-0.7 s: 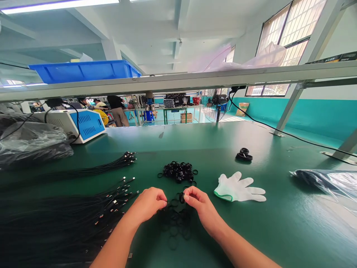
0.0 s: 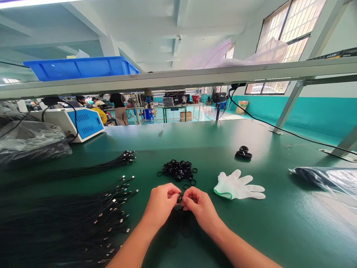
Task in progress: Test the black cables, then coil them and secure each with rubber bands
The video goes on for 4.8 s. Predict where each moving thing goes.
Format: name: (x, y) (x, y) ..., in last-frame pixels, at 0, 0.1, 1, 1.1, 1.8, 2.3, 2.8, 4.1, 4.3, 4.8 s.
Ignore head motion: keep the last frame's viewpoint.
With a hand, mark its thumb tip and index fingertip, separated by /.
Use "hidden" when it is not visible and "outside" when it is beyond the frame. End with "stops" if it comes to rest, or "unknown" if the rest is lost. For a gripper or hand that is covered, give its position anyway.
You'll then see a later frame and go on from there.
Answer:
small clump of black rubber bands: (180, 199) (182, 208) hidden hidden hidden hidden hidden hidden hidden hidden
small clump of black rubber bands: hidden hidden hidden hidden hidden hidden hidden (170, 172) (179, 186) (183, 195)
left hand: (177, 194)/(180, 195) (171, 190)/(174, 190) (168, 187)/(169, 189) (174, 179)/(173, 180) (173, 196)/(174, 197) (175, 200)/(184, 202) (164, 190)/(163, 193) (172, 177)/(170, 176) (174, 185)/(175, 187) (169, 186)/(172, 190)
right hand: (183, 198)/(185, 202) (184, 199)/(186, 203) (178, 226)/(177, 229) (182, 210)/(178, 212) (184, 195)/(181, 196) (182, 196)/(184, 208) (181, 201)/(187, 213) (187, 200)/(179, 193) (186, 193)/(182, 182) (182, 191)/(184, 196)

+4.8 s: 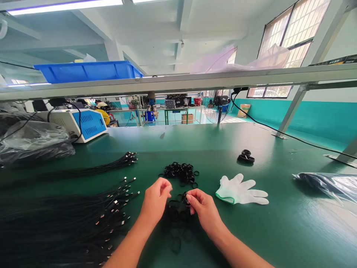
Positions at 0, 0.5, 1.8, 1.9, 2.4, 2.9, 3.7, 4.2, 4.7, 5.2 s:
small clump of black rubber bands: (185, 198) (184, 202) (186, 205) (186, 205) (184, 207) (184, 207) hidden hidden hidden hidden
small clump of black rubber bands: hidden hidden hidden hidden hidden hidden hidden (185, 185) (184, 206) hidden
left hand: (171, 189)/(174, 193) (170, 195)/(172, 198) (166, 199)/(168, 203) (164, 200)/(165, 207) (165, 207)/(164, 212) (181, 212)/(181, 215) (168, 198)/(162, 204) (186, 186)/(184, 186) (176, 201)/(184, 202) (172, 185)/(170, 185)
right hand: (185, 194)/(186, 199) (184, 195)/(186, 203) (185, 200)/(184, 204) (185, 200)/(184, 204) (184, 202)/(180, 204) (184, 204)/(182, 208) (181, 213)/(175, 220) (191, 197)/(188, 195) (186, 201)/(181, 206) (191, 205)/(180, 205)

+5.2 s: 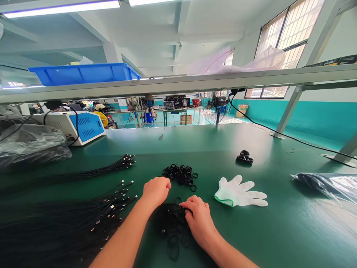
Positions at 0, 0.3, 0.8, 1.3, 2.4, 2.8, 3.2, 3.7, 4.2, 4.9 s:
small clump of black rubber bands: hidden hidden (185, 194) (185, 200) (188, 204) hidden hidden hidden hidden hidden
small clump of black rubber bands: hidden hidden hidden hidden hidden (170, 190) (181, 206) (181, 207) (181, 206) hidden
left hand: (170, 188)/(168, 188) (180, 181)/(178, 178) (181, 196)/(182, 198) (178, 199)/(180, 201) (162, 199)/(163, 202) (173, 186)/(171, 188) (180, 201)/(179, 203) (167, 198)/(168, 202) (176, 205)/(177, 209) (163, 193)/(161, 196)
right hand: (190, 209)/(179, 208) (194, 208)/(182, 199) (188, 198)/(187, 191) (187, 198)/(185, 195) (191, 203)/(186, 205) (194, 204)/(183, 196) (183, 201)/(181, 201) (183, 199)/(183, 205) (180, 207)/(179, 206) (187, 213)/(177, 217)

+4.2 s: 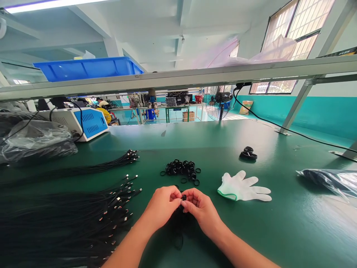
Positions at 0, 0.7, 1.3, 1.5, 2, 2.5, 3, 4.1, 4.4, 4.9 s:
left hand: (179, 198)/(181, 201) (167, 187)/(164, 189) (179, 183)/(177, 183) (183, 183)/(182, 179) (189, 177)/(186, 173) (186, 179)/(183, 176) (182, 188)/(180, 188) (177, 187)/(173, 189) (195, 183)/(193, 180) (192, 173)/(190, 170)
right hand: (183, 199)/(183, 198) (190, 205)/(180, 209) (180, 203)/(181, 217) (183, 200)/(182, 215) (197, 186)/(192, 192) (198, 186)/(194, 186) (202, 184)/(199, 181) (200, 186)/(197, 180) (207, 185)/(205, 177) (200, 190)/(196, 178)

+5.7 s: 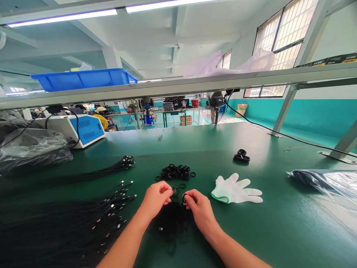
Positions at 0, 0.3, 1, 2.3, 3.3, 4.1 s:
small clump of black rubber bands: hidden hidden hidden (160, 175) (179, 200) (179, 202)
left hand: (171, 191)/(172, 194) (160, 185)/(158, 186) (160, 181)/(158, 180) (158, 169)/(157, 169) (176, 197)/(175, 200) (170, 197)/(173, 197)
right hand: (187, 194)/(183, 198) (187, 201)/(180, 203) (187, 200)/(181, 193) (187, 200)/(180, 196) (181, 196)/(178, 195) (180, 196)/(183, 199)

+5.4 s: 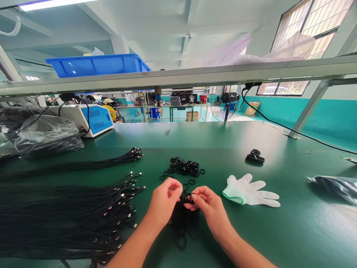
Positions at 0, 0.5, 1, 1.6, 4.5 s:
small clump of black rubber bands: (188, 199) (191, 200) (185, 203) (179, 208) hidden
left hand: (181, 189)/(183, 191) (170, 195)/(176, 196) (166, 207)/(171, 203) (177, 206)/(179, 210) (107, 191)/(103, 188)
right hand: (191, 193)/(194, 197) (194, 200)/(197, 199) (185, 203)/(188, 201) (183, 204)/(183, 209) unknown

